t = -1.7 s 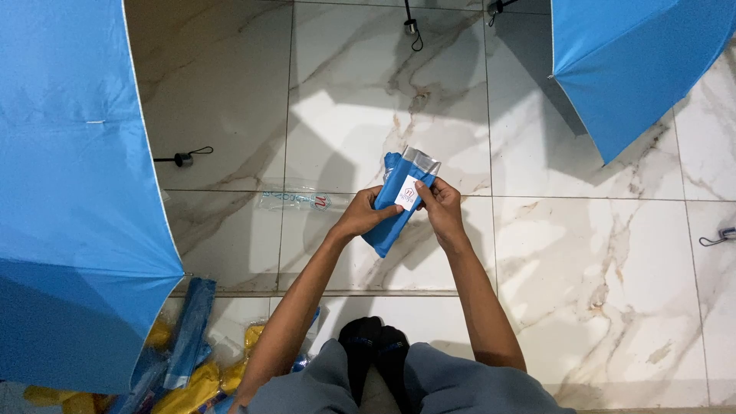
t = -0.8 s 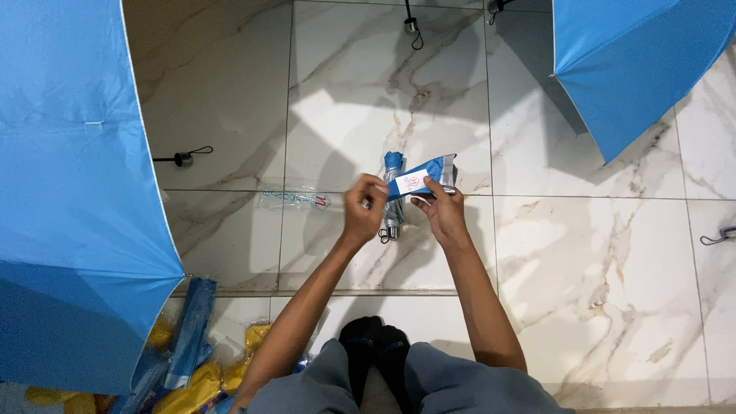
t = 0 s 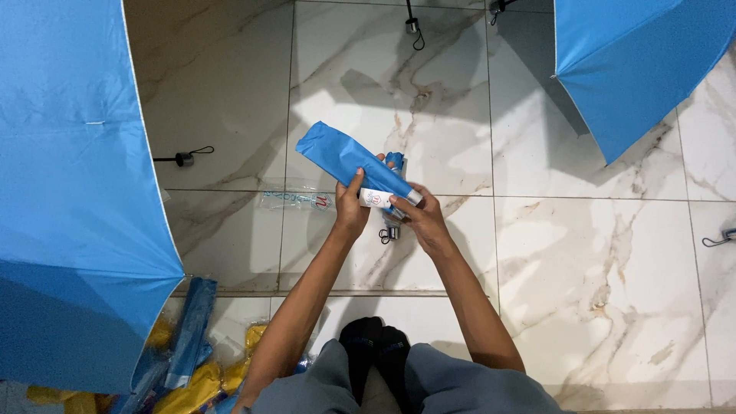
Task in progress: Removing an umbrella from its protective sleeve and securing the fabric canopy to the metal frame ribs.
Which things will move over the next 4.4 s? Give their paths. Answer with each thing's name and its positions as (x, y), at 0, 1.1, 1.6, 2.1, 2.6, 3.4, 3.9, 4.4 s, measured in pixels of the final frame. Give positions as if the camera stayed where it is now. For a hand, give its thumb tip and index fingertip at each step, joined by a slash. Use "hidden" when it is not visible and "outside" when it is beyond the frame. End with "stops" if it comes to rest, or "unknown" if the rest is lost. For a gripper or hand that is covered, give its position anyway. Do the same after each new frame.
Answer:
blue umbrella sleeve with white tag: (357, 167) (366, 170) (380, 171) (352, 176) (342, 187) (339, 185) (329, 175) (318, 159)
folded blue and silver umbrella: (393, 209) (393, 209) (393, 209) (393, 209) (392, 187) (388, 197) (368, 206) (367, 205)
left hand: (361, 168)/(372, 156) (368, 186)/(395, 162) (393, 186)/(403, 167) (357, 174)/(373, 164) (333, 175)/(356, 175) (326, 167)/(344, 171) (325, 162)/(349, 166) (318, 163)/(342, 160)
right hand: (393, 197)/(401, 183) (398, 196)/(398, 199) (397, 192)/(404, 204) (412, 187)/(418, 190) (383, 215)/(404, 197) (400, 225)/(411, 214) (393, 233)/(406, 210) (393, 233)/(404, 213)

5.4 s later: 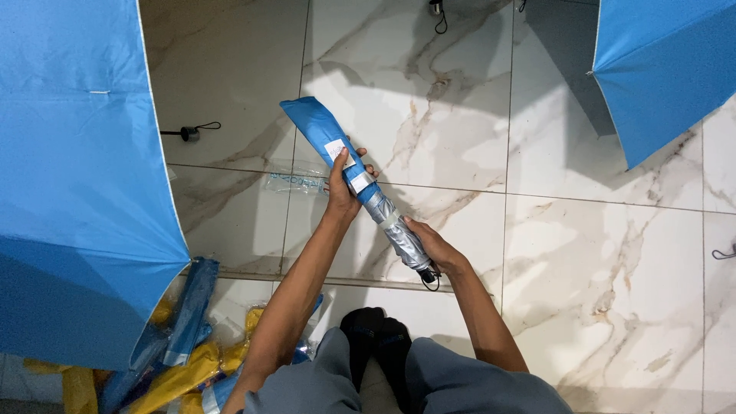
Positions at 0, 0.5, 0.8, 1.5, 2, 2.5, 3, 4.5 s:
blue umbrella sleeve with white tag: (325, 140) (322, 137) (306, 141) (309, 134) (308, 135) (307, 135) (303, 137) (309, 137)
folded blue and silver umbrella: (390, 221) (384, 221) (378, 212) (375, 208) stops
left hand: (345, 149)/(350, 140) (356, 152)/(347, 150) (339, 147)/(332, 149) (337, 146)/(333, 137) (329, 143)/(333, 147) (329, 147)/(335, 140) (326, 146)/(331, 143) (333, 148)/(337, 141)
right hand: (407, 217)/(394, 235) (394, 237)/(384, 232) (395, 256)/(397, 224) (398, 246)/(398, 223) (396, 248)/(399, 224) (405, 244)/(402, 221) (403, 244)/(407, 215) (407, 233)/(407, 214)

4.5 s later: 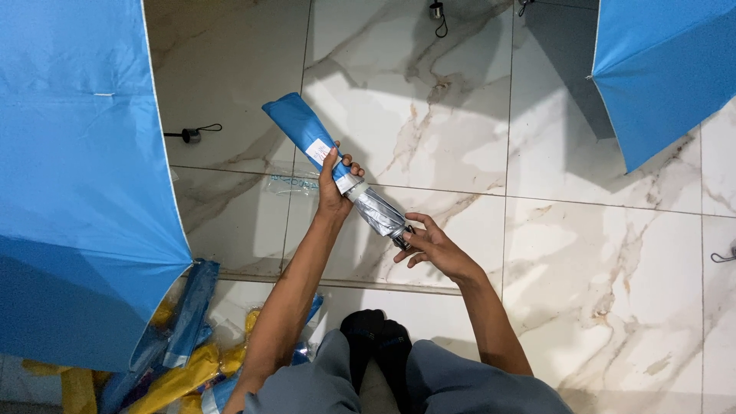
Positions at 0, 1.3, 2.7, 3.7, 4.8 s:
left hand: (334, 149)/(338, 143) (336, 151)/(338, 145) (341, 153)/(342, 143) (344, 154)/(343, 146) (349, 155)/(348, 146)
right hand: (407, 234)/(407, 216) (402, 237)/(410, 213) (404, 225)/(396, 241) (402, 225)/(395, 229) (397, 232)/(403, 220)

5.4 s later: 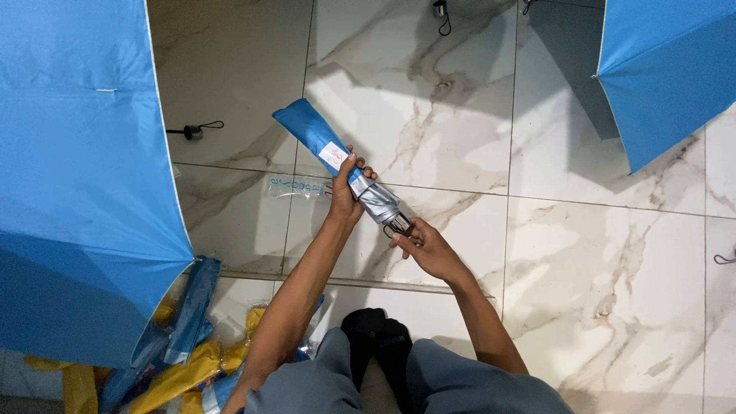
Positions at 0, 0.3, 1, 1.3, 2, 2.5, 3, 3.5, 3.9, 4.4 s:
left hand: (352, 155)/(352, 148) (354, 154)/(353, 148) (356, 154)/(355, 148) (354, 154)/(356, 150) (354, 155)/(355, 148) (355, 157)/(359, 149) (354, 157)/(357, 149) (359, 156)/(360, 151) (363, 158)/(364, 151) (367, 159)/(365, 152)
right hand: (392, 236)/(396, 234) (394, 230)/(392, 232) (399, 224)/(395, 217) (388, 235)/(400, 212) (389, 235)/(402, 211) (395, 221)/(392, 225) (391, 227)/(401, 213) (387, 227)/(400, 210) (395, 216)/(388, 227) (392, 223)/(395, 212)

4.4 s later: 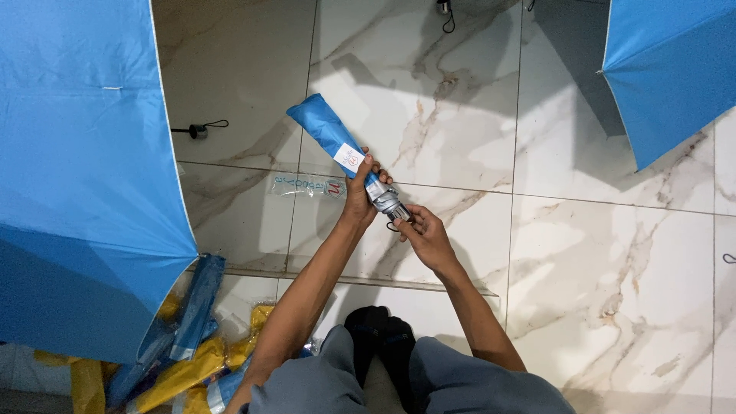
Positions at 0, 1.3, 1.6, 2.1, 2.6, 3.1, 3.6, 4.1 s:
blue umbrella sleeve with white tag: (333, 140) (343, 146) (341, 146) (343, 146) (352, 145) (352, 146) (355, 149) (363, 151)
left hand: (370, 157)/(367, 150) (374, 161)/(374, 153) (374, 160)/(372, 153) (376, 160)/(374, 151) (383, 164)/(381, 154) (384, 164)/(381, 154) (387, 167)/(384, 156) (396, 175)/(392, 161)
right hand: (395, 221)/(398, 210) (399, 210)/(393, 229) (386, 228)/(417, 189) (391, 225)/(408, 211) (393, 219)/(406, 227) (397, 214)/(406, 219) (393, 218)/(404, 216) (413, 205)/(396, 231)

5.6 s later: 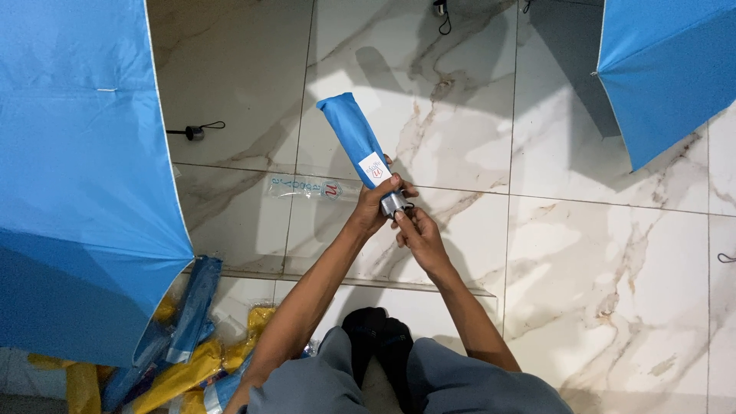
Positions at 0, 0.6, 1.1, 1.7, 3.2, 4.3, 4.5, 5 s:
blue umbrella sleeve with white tag: (361, 149) (375, 161) (378, 183) (399, 191) (427, 195) (406, 201) (402, 202) (413, 205)
folded blue and silver umbrella: (399, 212) (416, 218) hidden hidden hidden hidden hidden hidden
left hand: (396, 178)/(389, 162) (405, 189)/(404, 167) (322, 141)/(354, 134) (325, 147)/(351, 146) (364, 181)/(371, 196) (350, 195)/(358, 194) (348, 195)/(357, 197) (335, 203)/(331, 210)
right hand: (398, 212)/(395, 218) (410, 206)/(397, 219) (417, 220)/(409, 223) (449, 213)/(445, 205) (482, 210)/(473, 207) (455, 210)/(447, 211) (450, 210)/(442, 212) (456, 218)/(448, 217)

